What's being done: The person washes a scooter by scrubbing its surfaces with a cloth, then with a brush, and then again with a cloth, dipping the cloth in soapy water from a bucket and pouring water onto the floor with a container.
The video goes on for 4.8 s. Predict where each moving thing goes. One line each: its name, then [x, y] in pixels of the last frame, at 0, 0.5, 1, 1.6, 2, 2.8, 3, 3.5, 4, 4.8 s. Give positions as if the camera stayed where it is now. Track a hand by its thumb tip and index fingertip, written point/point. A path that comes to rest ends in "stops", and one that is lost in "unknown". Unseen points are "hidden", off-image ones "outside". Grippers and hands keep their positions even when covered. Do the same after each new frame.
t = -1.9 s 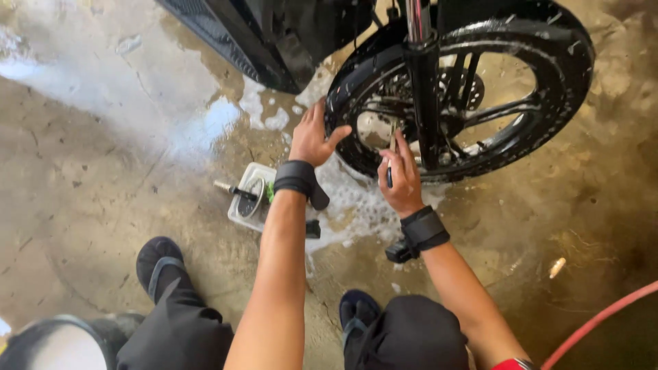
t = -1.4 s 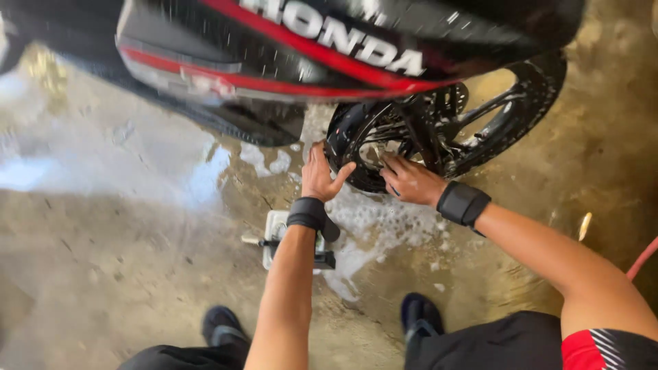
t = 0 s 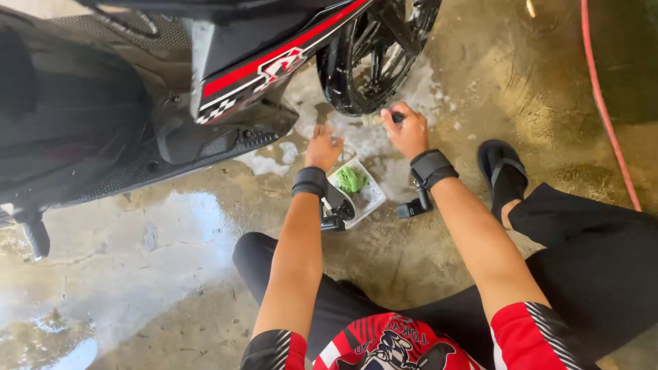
wooden paintbrush with black tip: [389, 118] [363, 172] [339, 178] stops
clear square plastic container: [356, 192] [356, 192] [356, 192] [356, 192] [356, 192] [356, 192] [356, 192] [300, 198] [297, 214] [283, 228]
green microfiber cloth: [351, 179] [351, 179] [351, 179] [351, 179] [351, 179] [351, 179] [351, 179] [351, 179] [319, 192] [307, 207]
black scrub brush with white handle: [340, 208] [340, 208] [340, 208] [340, 208] [340, 208] [340, 208] [340, 208] [300, 209] [293, 204] [298, 194]
left hand: [343, 136]/[330, 125] [332, 157]/[332, 156] [345, 153]/[346, 154] [353, 121]/[351, 120] [331, 137]/[332, 134] [279, 189]/[281, 182] [281, 189]/[280, 187] [301, 219]/[315, 187] [296, 201]/[294, 189] [304, 185]/[303, 173]
right hand: [382, 111]/[390, 116] [353, 160]/[364, 165] [364, 161]/[378, 150] [383, 126]/[393, 125] [365, 133]/[374, 135] [325, 202]/[331, 201] [322, 212]/[326, 212] [315, 189]/[307, 176] [330, 198]/[330, 182] [317, 212]/[311, 201]

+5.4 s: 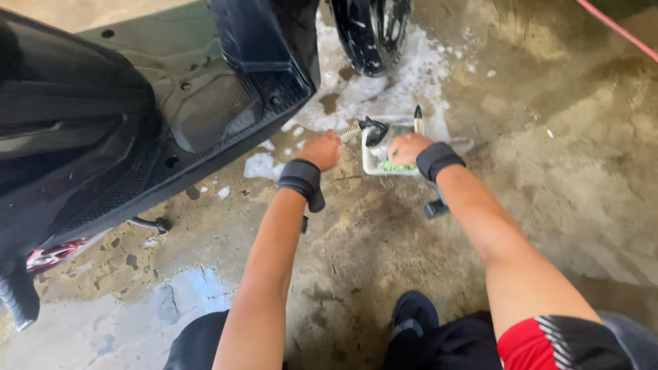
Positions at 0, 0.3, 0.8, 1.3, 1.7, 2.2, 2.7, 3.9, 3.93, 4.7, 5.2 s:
green microfiber cloth: [396, 163] [397, 136] [287, 69] [305, 50] [272, 78] [318, 72] [321, 88] [320, 87] [311, 92] [134, 186] [231, 136]
black scrub brush with white handle: [368, 129] [375, 116] [379, 116] [383, 115] stops
left hand: [339, 151]/[337, 147] [340, 138]/[337, 138] [296, 109]/[296, 112] [256, 113]/[251, 104] [246, 97]/[239, 94] [269, 115]/[264, 86] [269, 126]/[275, 97] [202, 201]/[198, 182] [196, 203]/[194, 185] [110, 233]/[93, 236] [199, 186]/[191, 164]
right hand: [394, 162]/[391, 160] [387, 136]/[387, 130] [291, 84]/[277, 69] [302, 73]/[286, 57] [263, 120]/[248, 95] [320, 110]/[323, 64] [310, 104]/[310, 84] [295, 96]/[300, 93] [284, 104]/[288, 101] [107, 211]/[99, 215] [219, 148]/[218, 147]

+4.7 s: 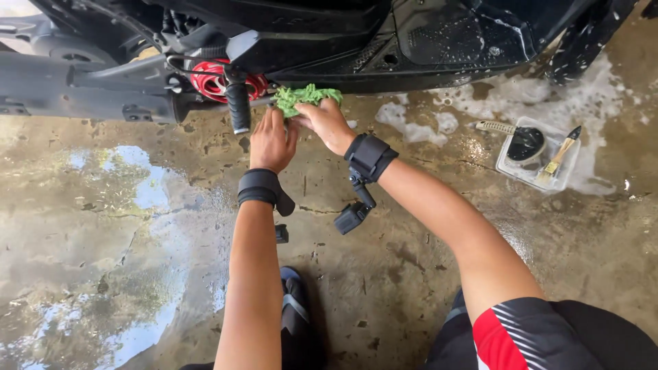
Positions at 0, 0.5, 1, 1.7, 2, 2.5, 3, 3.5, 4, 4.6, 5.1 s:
green microfiber cloth: [305, 98] [396, 97] [499, 82] [309, 113] [302, 108] [439, 56] outside outside outside outside [614, 78]
left hand: [294, 124]/[283, 119] [368, 124]/[371, 102] [405, 120]/[414, 111] [301, 123]/[303, 117] [299, 116]/[291, 108] [432, 96]/[431, 86] [476, 34]/[480, 13] [474, 33]/outside [467, 50]/[459, 2] [473, 49]/[465, 2] [570, 86]/[602, 62]
right hand: [300, 105]/[291, 105] [395, 100]/[395, 99] [495, 88]/[512, 77] [315, 122]/[311, 108] [313, 120]/[304, 105] [453, 63]/[448, 47] [533, 17]/outside [476, 21]/outside [544, 23]/outside [521, 17]/outside [588, 95]/[588, 72]

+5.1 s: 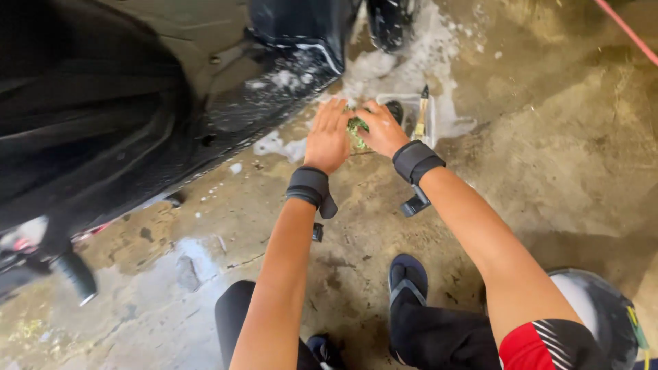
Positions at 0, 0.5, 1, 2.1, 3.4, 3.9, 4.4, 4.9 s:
clear square plastic container: [406, 120] [406, 120] [395, 130] [473, 100] [576, 216] [515, 216] [490, 222] [530, 216]
green microfiber cloth: [357, 131] [363, 141] [369, 151] stops
black scrub brush with white handle: [393, 111] [393, 111] [377, 121] [352, 125] [355, 102] stops
left hand: [342, 132]/[351, 112] [380, 153]/[378, 125] [393, 146]/[405, 135] [380, 154]/[379, 139] [513, 220]/[521, 212] [480, 235]/[502, 191] [474, 237]/[493, 195] [471, 226]/[504, 185]
right hand: [360, 129]/[351, 115] [440, 124]/[445, 122] [431, 140]/[437, 140] [485, 138]/[506, 133] [604, 272]/[640, 264] [543, 260]/[571, 251] [518, 258]/[511, 256] [566, 272]/[570, 260]

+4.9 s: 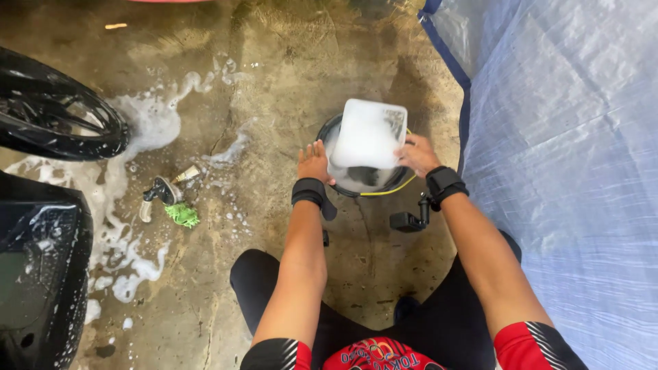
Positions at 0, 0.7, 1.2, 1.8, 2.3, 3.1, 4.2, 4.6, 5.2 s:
clear square plastic container: [371, 135] [380, 110] [362, 158] [364, 163] [378, 144] [421, 79] [351, 157] [362, 126] [348, 162]
left hand: [333, 182]/[318, 139] [336, 183]/[319, 141] [332, 189]/[317, 146] [329, 191]/[313, 148] [323, 188]/[310, 146] stops
right hand: [396, 151]/[394, 142] [405, 139]/[417, 111] [378, 174]/[385, 151] [381, 174]/[378, 173] [403, 160]/[399, 151] [441, 115]/[465, 81] [368, 170]/[380, 155] [379, 152]/[395, 124] [360, 180]/[376, 152]

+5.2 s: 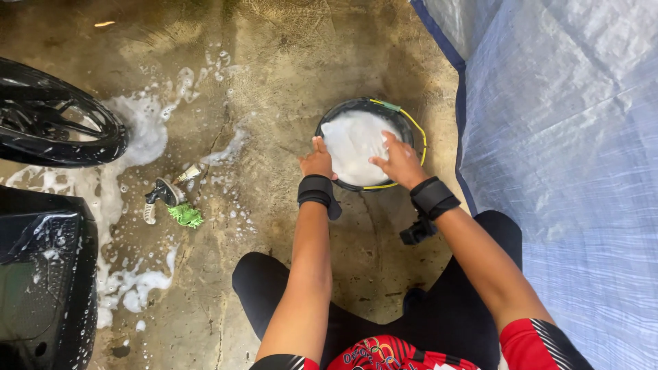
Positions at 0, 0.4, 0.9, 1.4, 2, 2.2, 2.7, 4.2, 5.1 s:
clear square plastic container: [357, 143] [363, 139] [353, 140] [365, 140] [359, 149] [364, 151] [382, 120] [360, 130] [370, 145]
right hand: [371, 161]/[385, 131] [382, 146]/[395, 121] [363, 156]/[379, 124] [377, 153]/[391, 132] [386, 153]/[390, 152] [386, 153]/[384, 152] [410, 138]/[402, 130] [376, 149]/[391, 115] [390, 150]/[395, 141]

